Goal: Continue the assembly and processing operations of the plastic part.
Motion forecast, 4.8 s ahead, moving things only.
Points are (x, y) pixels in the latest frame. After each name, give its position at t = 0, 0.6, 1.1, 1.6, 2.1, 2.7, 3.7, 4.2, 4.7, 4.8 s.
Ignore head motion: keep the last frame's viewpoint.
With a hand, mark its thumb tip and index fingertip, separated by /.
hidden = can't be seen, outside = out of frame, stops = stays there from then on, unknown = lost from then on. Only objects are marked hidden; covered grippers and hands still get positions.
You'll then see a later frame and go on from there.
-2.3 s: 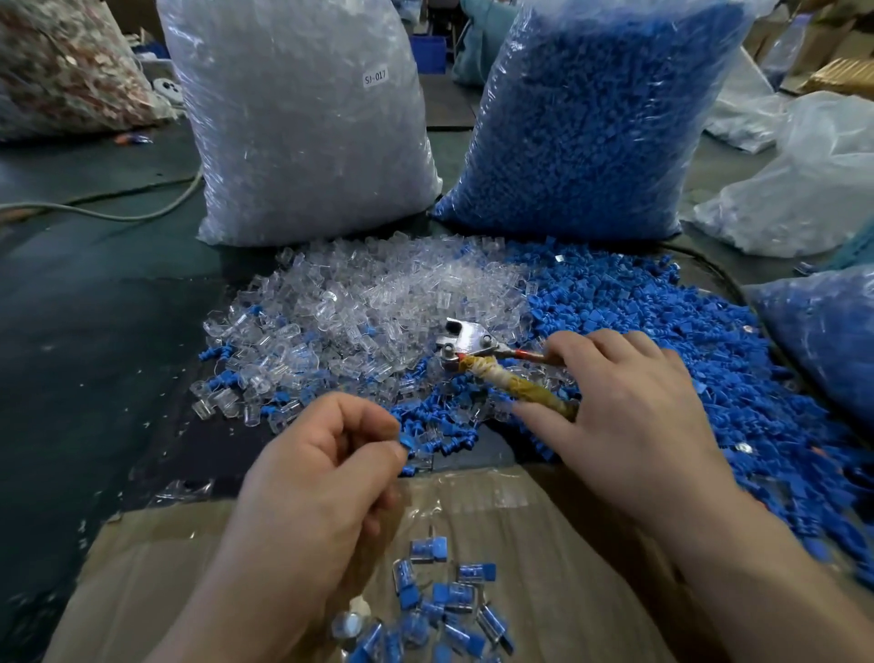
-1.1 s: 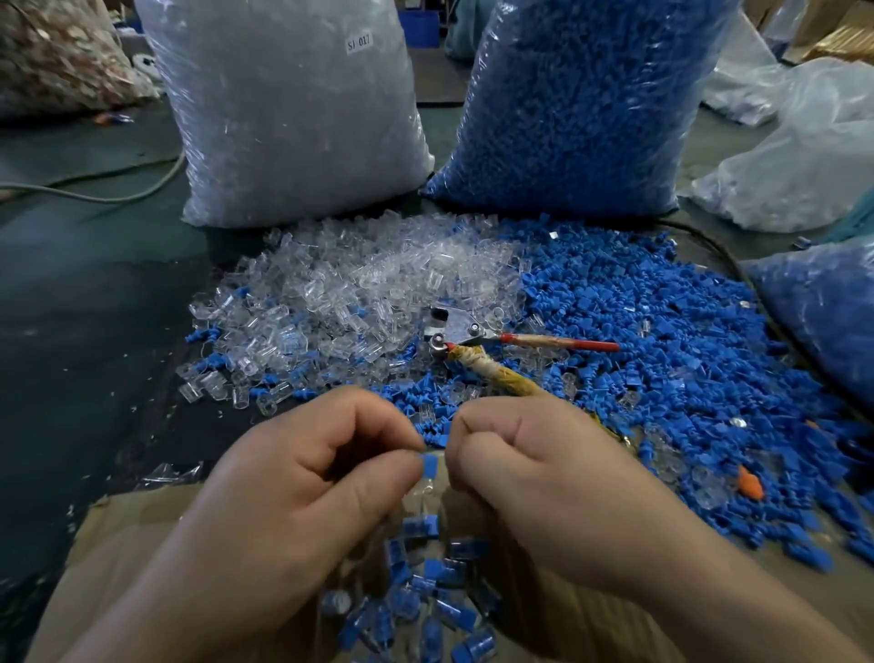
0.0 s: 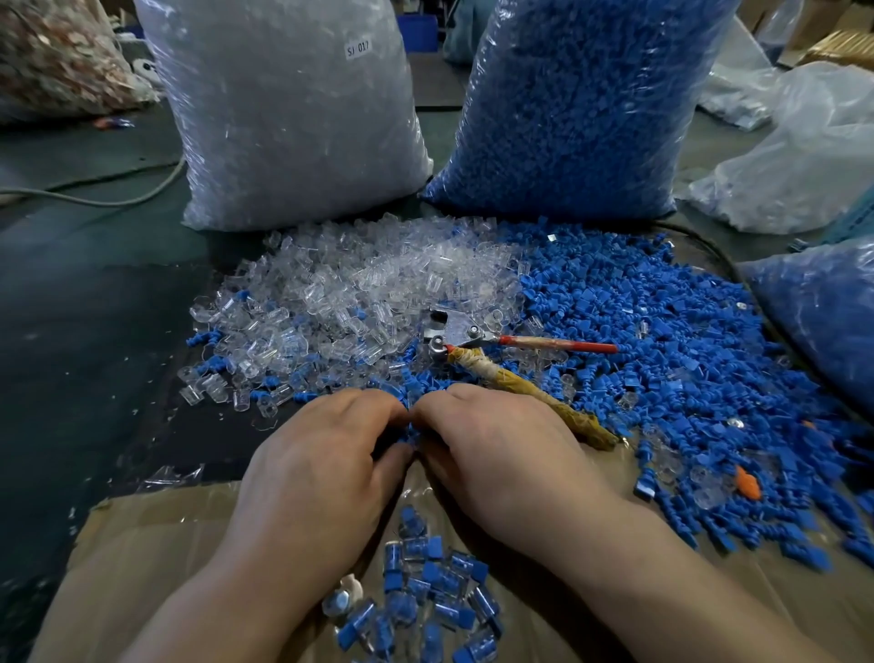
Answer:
blue plastic insert: hidden hidden (416, 410) (420, 410) (418, 413) (412, 418) (422, 416) (415, 423) (423, 426) (424, 426)
clear plastic cap: hidden hidden hidden (394, 405) (394, 399) (420, 413) hidden hidden hidden hidden
left hand: (415, 443)/(410, 425) (396, 440)/(412, 403) (394, 423)/(411, 383) (396, 412)/(390, 394) (390, 406)/(389, 393) (447, 447)/(416, 400) (448, 437)/(417, 415) (419, 446)/(419, 407) (418, 441)/(410, 419) (418, 439)/(410, 423)
right hand: (424, 430)/(411, 423) (402, 437)/(412, 426) (409, 425)/(403, 400) (422, 421)/(414, 403) (418, 428)/(412, 398) (429, 405)/(425, 410) (430, 405)/(427, 427) (417, 425)/(435, 428) (418, 435)/(434, 444) (417, 434)/(433, 443)

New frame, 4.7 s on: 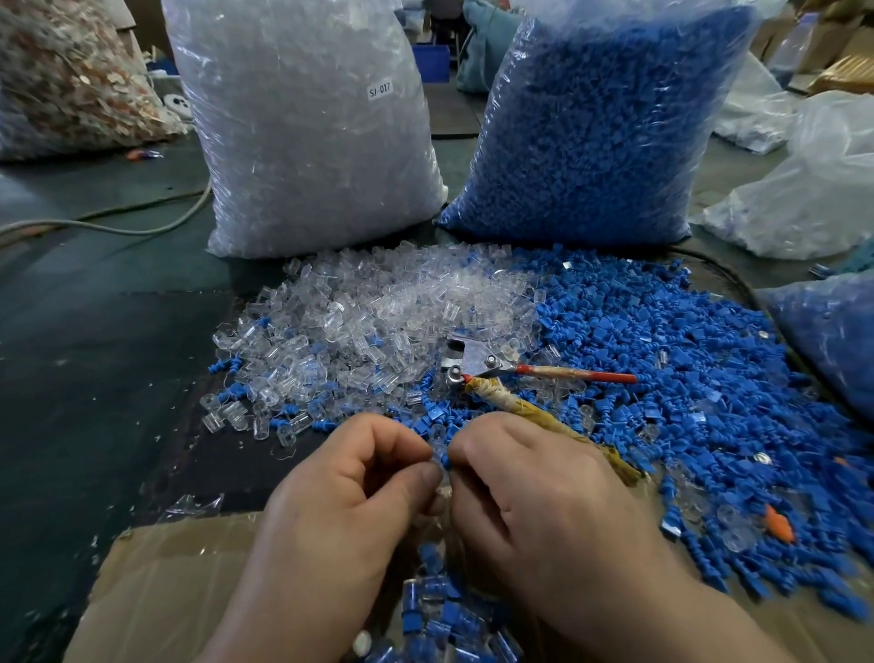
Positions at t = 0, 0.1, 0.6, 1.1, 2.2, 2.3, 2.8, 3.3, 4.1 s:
pliers with red and yellow handles: (516, 388) (516, 388) (516, 388) (516, 388) (478, 434) (480, 433) (477, 447) (490, 430) (508, 406)
blue plastic insert: (442, 462) (443, 461) (439, 464) (413, 451) (383, 423) (384, 423) (384, 416) (366, 418) (443, 450)
left hand: (436, 475)/(428, 454) (436, 474)/(429, 458) (436, 486)/(441, 449) (412, 465)/(404, 446) (378, 436)/(384, 422) (374, 435)/(382, 421) (383, 453)/(386, 419) (362, 437)/(370, 429) (435, 468)/(440, 440)
right hand: (439, 475)/(453, 481) (438, 474)/(452, 479) (437, 470)/(452, 476) (465, 447)/(478, 351) (508, 482)/(473, 395) (510, 483)/(471, 394) (485, 491)/(463, 422) (488, 471)/(491, 403) (451, 456)/(474, 476)

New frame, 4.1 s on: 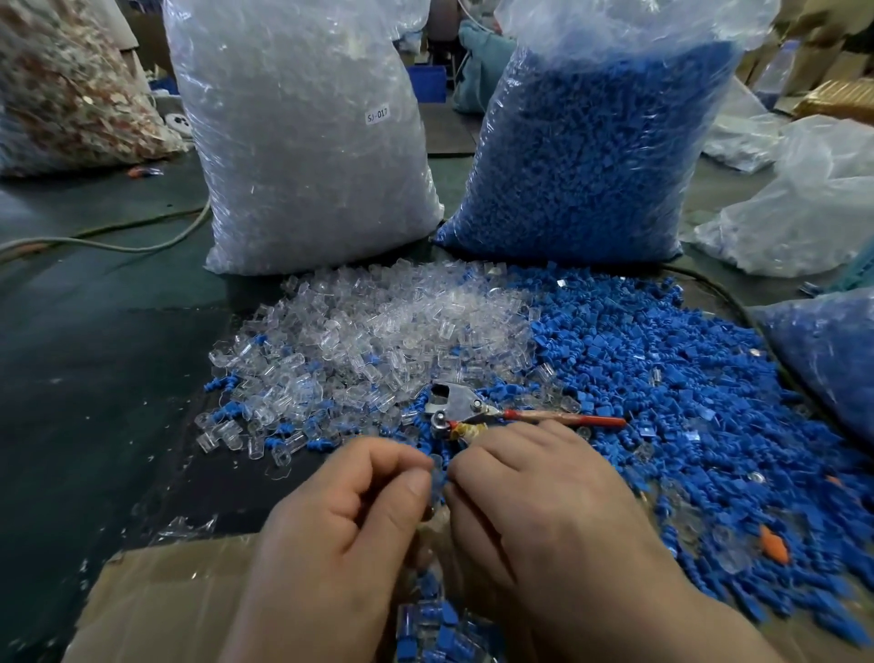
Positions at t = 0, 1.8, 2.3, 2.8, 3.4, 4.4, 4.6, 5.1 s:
blue plastic insert: (437, 472) (453, 509) (446, 507) (439, 506) (433, 562) (433, 562) hidden hidden
clear plastic cap: hidden hidden hidden (444, 489) (436, 555) (436, 555) hidden hidden
right hand: (446, 477)/(468, 497) (464, 536)/(485, 569) (443, 505)/(469, 551) (451, 490)/(475, 546) (422, 506)/(468, 455) (435, 466)/(434, 472) (412, 562)/(389, 547) (450, 473)/(437, 437)

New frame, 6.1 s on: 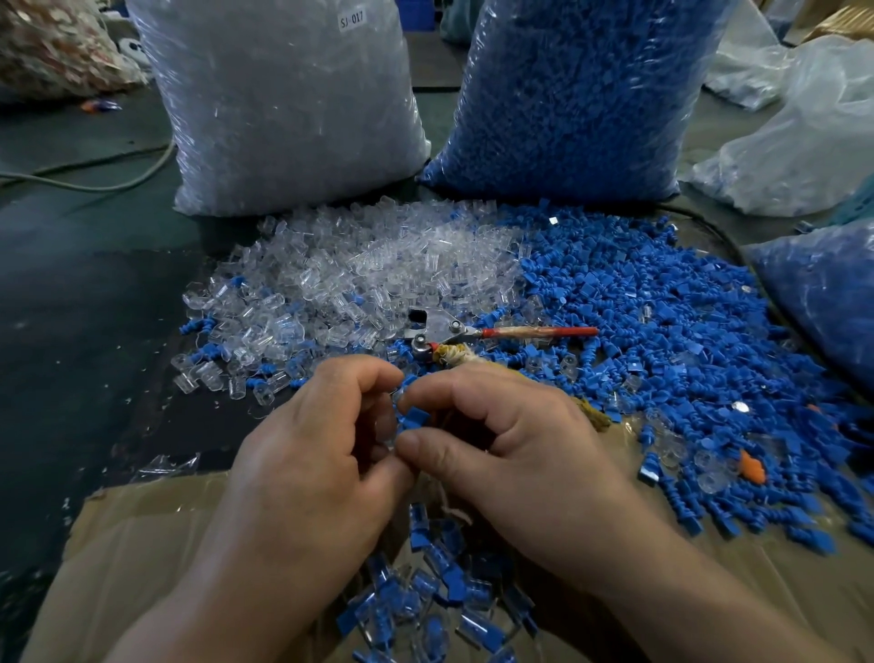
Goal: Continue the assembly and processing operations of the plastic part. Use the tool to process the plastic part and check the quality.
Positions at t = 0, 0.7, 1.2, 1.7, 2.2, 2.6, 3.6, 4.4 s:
pliers with red and yellow handles: (481, 346) (481, 346) (481, 346) (473, 353) (484, 337) (456, 398) (478, 371) (483, 352)
blue plastic insert: (410, 420) (423, 402) (410, 425) (386, 408) (379, 389) (355, 380) (403, 417) (407, 406)
clear plastic cap: (388, 435) (425, 428) hidden hidden hidden hidden hidden (402, 431)
left hand: (416, 466)/(408, 377) (446, 455)/(432, 381) (425, 451)/(409, 411) (381, 430)/(383, 416) (372, 418)/(377, 392) (358, 404)/(356, 379) (395, 422)/(402, 400) (388, 375)/(396, 433)
right hand: (396, 436)/(389, 407) (422, 409)/(422, 406) (419, 417)/(402, 412) (461, 399)/(479, 318) (492, 377)/(497, 302) (479, 440)/(454, 352) (462, 406)/(481, 337) (412, 422)/(422, 431)

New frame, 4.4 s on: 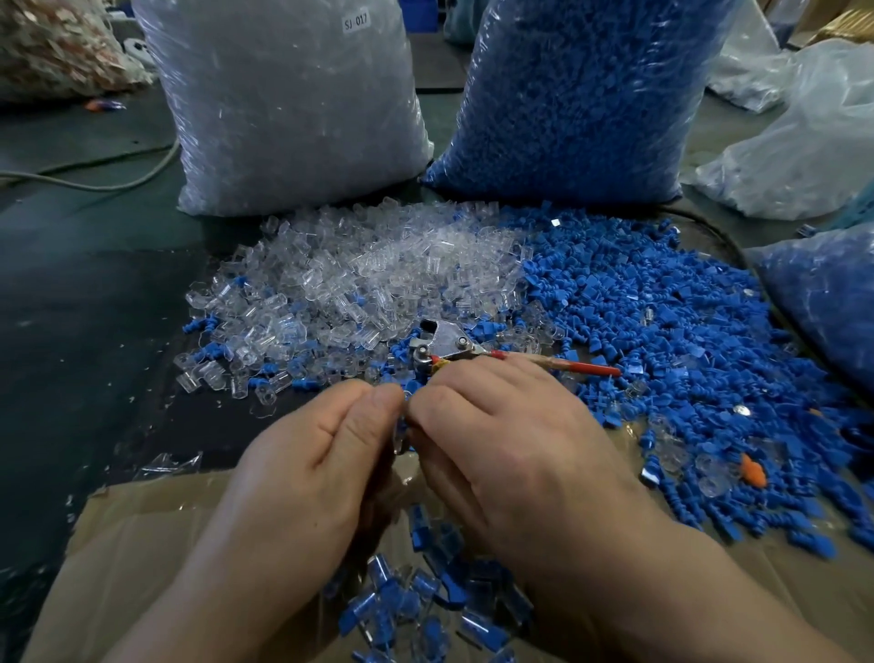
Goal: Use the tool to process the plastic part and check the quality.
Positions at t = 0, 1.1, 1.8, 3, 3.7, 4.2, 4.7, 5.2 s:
blue plastic insert: (406, 406) (370, 499) (370, 499) (370, 499) hidden hidden hidden hidden
clear plastic cap: (400, 431) (379, 485) (379, 485) (379, 485) hidden hidden hidden hidden
clear plastic cap: hidden hidden hidden hidden (380, 409) (401, 409) (417, 416) (423, 419)
left hand: (386, 375)/(394, 433) (405, 425)/(347, 343) (362, 397)/(370, 377) (418, 451)/(406, 437) (390, 427)/(390, 395) (419, 439)/(405, 390) (428, 440)/(427, 380) (434, 436)/(438, 393)
right hand: (410, 422)/(420, 431) (390, 436)/(427, 387) (440, 409)/(434, 410) (410, 405)/(417, 413) (469, 379)/(465, 404) (442, 406)/(422, 406) (436, 410)/(433, 400) (435, 411)/(418, 402)

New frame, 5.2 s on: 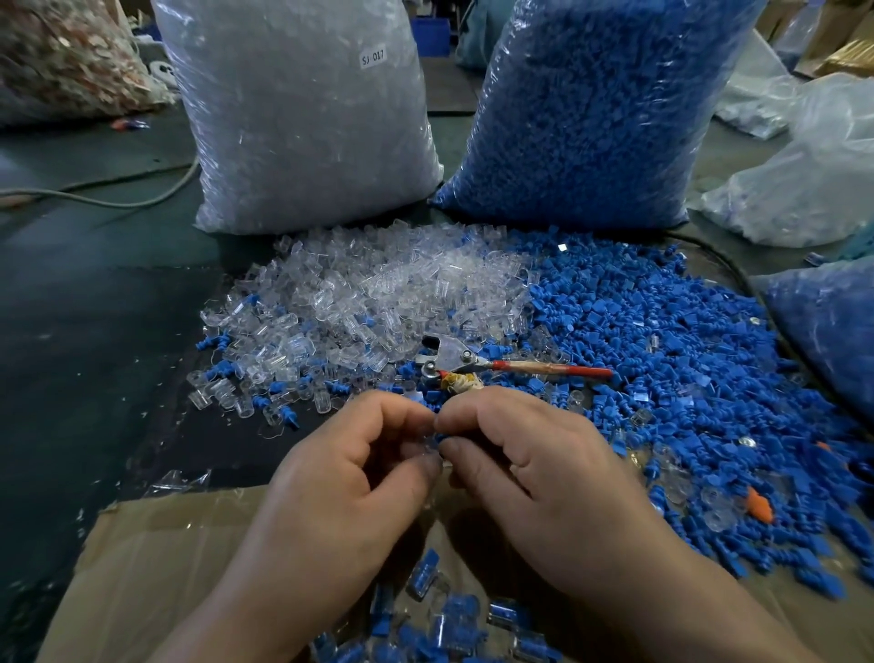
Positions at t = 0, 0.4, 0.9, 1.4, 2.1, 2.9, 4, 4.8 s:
pliers with red and yellow handles: (488, 373) (488, 373) (488, 373) (488, 373) (485, 387) (468, 405) (490, 397) (483, 380)
blue plastic insert: (437, 440) (435, 440) (432, 440) (429, 447) (402, 417) (381, 392) (382, 416) (450, 434)
left hand: (440, 462)/(446, 421) (436, 452)/(453, 423) (430, 456)/(444, 431) (428, 448)/(434, 425) (396, 429)/(404, 416) (371, 404)/(377, 391) (372, 423)/(374, 411) (435, 453)/(446, 423)
right hand: (443, 440)/(425, 430) (446, 440)/(424, 427) (441, 442)/(424, 440) (449, 445)/(423, 429) (481, 426)/(494, 347) (500, 455)/(467, 368) (493, 434)/(503, 361) (456, 430)/(471, 447)

